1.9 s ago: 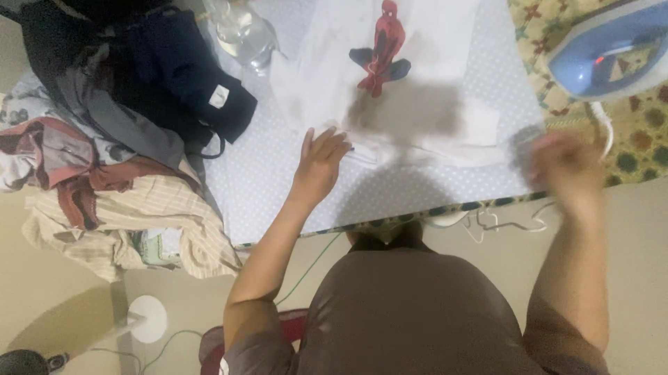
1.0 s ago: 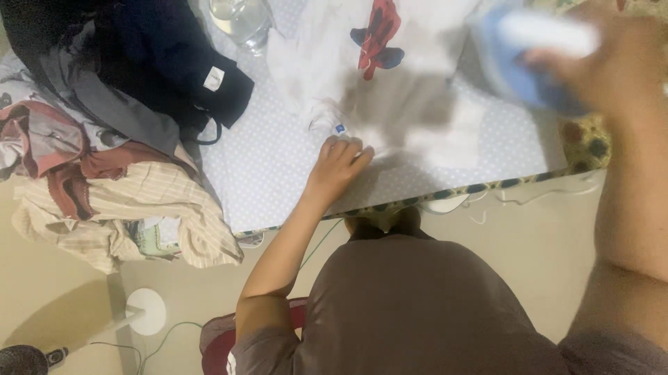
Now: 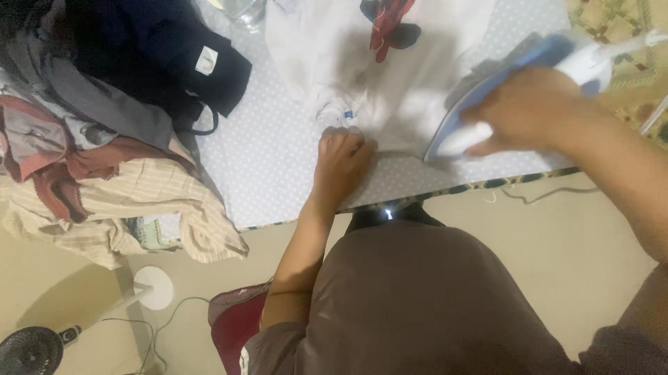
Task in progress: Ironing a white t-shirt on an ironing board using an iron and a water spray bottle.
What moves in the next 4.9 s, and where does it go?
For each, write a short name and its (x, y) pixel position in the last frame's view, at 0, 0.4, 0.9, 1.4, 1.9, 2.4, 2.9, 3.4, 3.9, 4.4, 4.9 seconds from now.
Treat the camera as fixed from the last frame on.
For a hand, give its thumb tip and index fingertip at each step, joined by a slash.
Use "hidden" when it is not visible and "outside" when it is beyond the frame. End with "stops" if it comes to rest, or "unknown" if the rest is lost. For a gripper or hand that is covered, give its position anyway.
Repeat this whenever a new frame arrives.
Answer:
blue and white iron: (514, 99) (509, 85) (502, 78) (501, 86) (514, 115) (541, 92) outside outside outside outside (590, 1)
white t-shirt with Spider-Man print: (381, 60) (381, 60) (381, 60) (381, 60) (381, 60) (381, 60) (381, 60) (381, 60) (354, 38) (395, 56) (389, 63)
left hand: (370, 154)/(372, 145) (370, 152)/(373, 143) (371, 153)/(373, 143) (369, 153)/(371, 144) (368, 155)/(373, 144) (369, 154)/(374, 146) (360, 155)/(372, 144) (373, 149)/(371, 139) (261, 81)/(247, 66) (446, 117)/(459, 98) (422, 152)/(423, 146)
right hand: (468, 151)/(463, 116) (466, 138)/(464, 97) (460, 134)/(460, 95) (453, 137)/(456, 104) (451, 155)/(468, 121) (485, 78)/(530, 56) outside (570, 84)/(633, 65) (386, 155)/(385, 145) (503, 147)/(494, 155) (600, 17)/outside

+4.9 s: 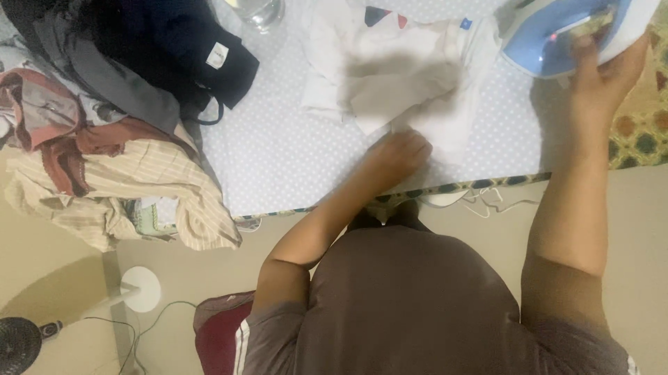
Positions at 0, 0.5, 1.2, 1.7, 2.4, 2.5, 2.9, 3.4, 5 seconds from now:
blue and white iron: (574, 31) (509, 129) (474, 120) (458, 119) (471, 135) (473, 135) (568, 127) (525, 148) (645, 91)
left hand: (421, 160)/(422, 154) (382, 144)/(383, 133) (359, 129)/(371, 99) (358, 125)/(362, 107) (351, 121)/(353, 110) (353, 121)/(354, 110) (380, 141)/(384, 126) (427, 107)/(436, 91) (478, 45)/(482, 47)
right hand: (584, 47)/(616, 18) (485, 131)/(498, 104) (442, 147)/(452, 115) (424, 133)/(434, 105) (437, 155)/(445, 127) (435, 153)/(444, 125) (536, 122)/(565, 97) (478, 163)/(490, 132) (624, 83)/(660, 79)

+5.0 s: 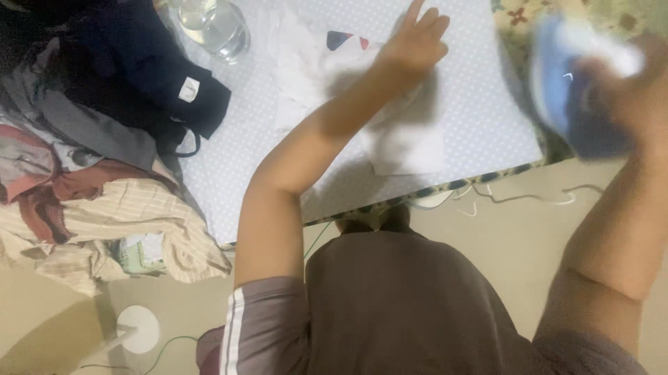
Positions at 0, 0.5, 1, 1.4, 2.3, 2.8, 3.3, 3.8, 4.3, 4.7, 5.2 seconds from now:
blue and white iron: (584, 85) (584, 77) (583, 66) stops
white t-shirt with Spider-Man print: (371, 89) (348, 90) (345, 124) (356, 147) (380, 109) (374, 61) (365, 82) (368, 85) (366, 110) stops
clear spray bottle: (214, 26) (214, 26) (214, 26) (214, 26) (214, 26) (214, 26) (214, 26) (214, 26) (214, 26) (214, 26) (147, 58)
left hand: (428, 57)/(432, 58) (432, 129)/(431, 123) (419, 195)/(422, 196) (406, 265)/(420, 260) (268, 105)/(257, 65) (198, 51)/(189, 36) (328, 199)/(328, 210) (312, 206)/(310, 206) (274, 167)/(257, 154) (261, 78)/(249, 84) (261, 83)/(254, 83)

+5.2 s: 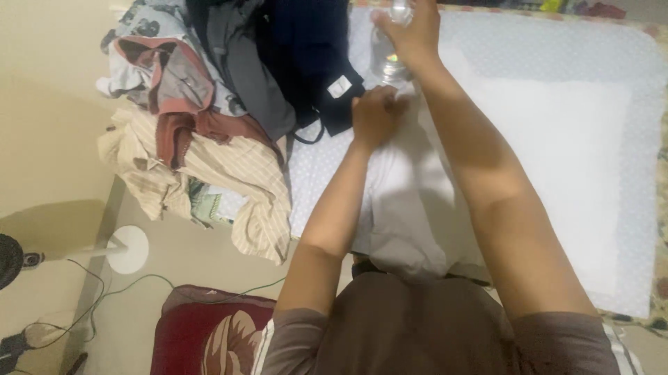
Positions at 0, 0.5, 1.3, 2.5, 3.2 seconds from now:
clear spray bottle: (395, 47) (465, 132) (574, 263) (647, 339) (622, 316)
left hand: (405, 101)/(396, 98) (400, 91)/(394, 92) (410, 80)/(399, 86) stops

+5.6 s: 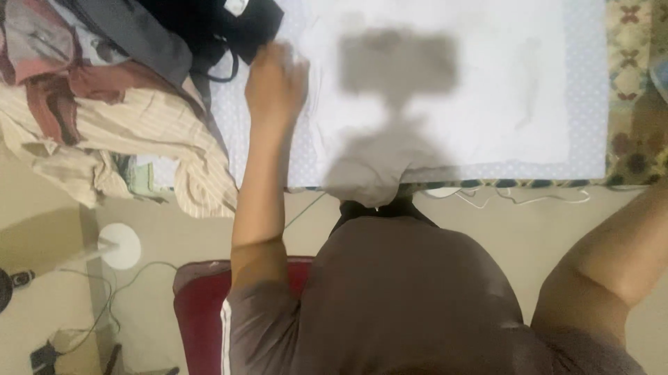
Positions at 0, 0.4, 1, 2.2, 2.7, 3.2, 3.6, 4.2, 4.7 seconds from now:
blue and white iron: (661, 79) (573, 108) (522, 125) (471, 129) (473, 133) (463, 135) (446, 135) (423, 127) (396, 125)
left hand: (304, 64)/(287, 51) (314, 154)/(302, 170) (318, 163)/(303, 174) (319, 169)/(304, 178) (319, 169)/(301, 180) (319, 170)/(302, 180) (319, 172)/(305, 180) (324, 185)/(313, 188) (323, 187)/(314, 191)

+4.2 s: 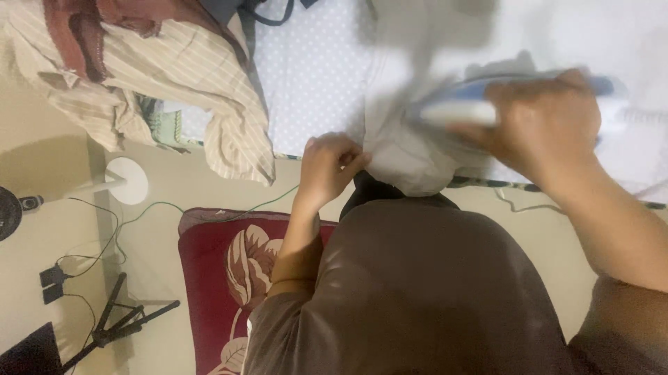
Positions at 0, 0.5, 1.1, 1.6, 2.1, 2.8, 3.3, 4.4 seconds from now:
blue and white iron: (509, 106) (475, 99) (454, 92) (519, 125) (517, 91) (480, 64) (477, 35) outside
left hand: (368, 157)/(354, 158) (366, 159)/(354, 162) (367, 162)/(356, 163) (342, 102)/(336, 106) outside outside outside outside
right hand: (454, 141)/(489, 115) (425, 138)/(453, 105) (400, 128)/(434, 99) (462, 145)/(499, 110) (460, 113)/(504, 85) (430, 91)/(457, 53) (423, 74)/(450, 29) outside

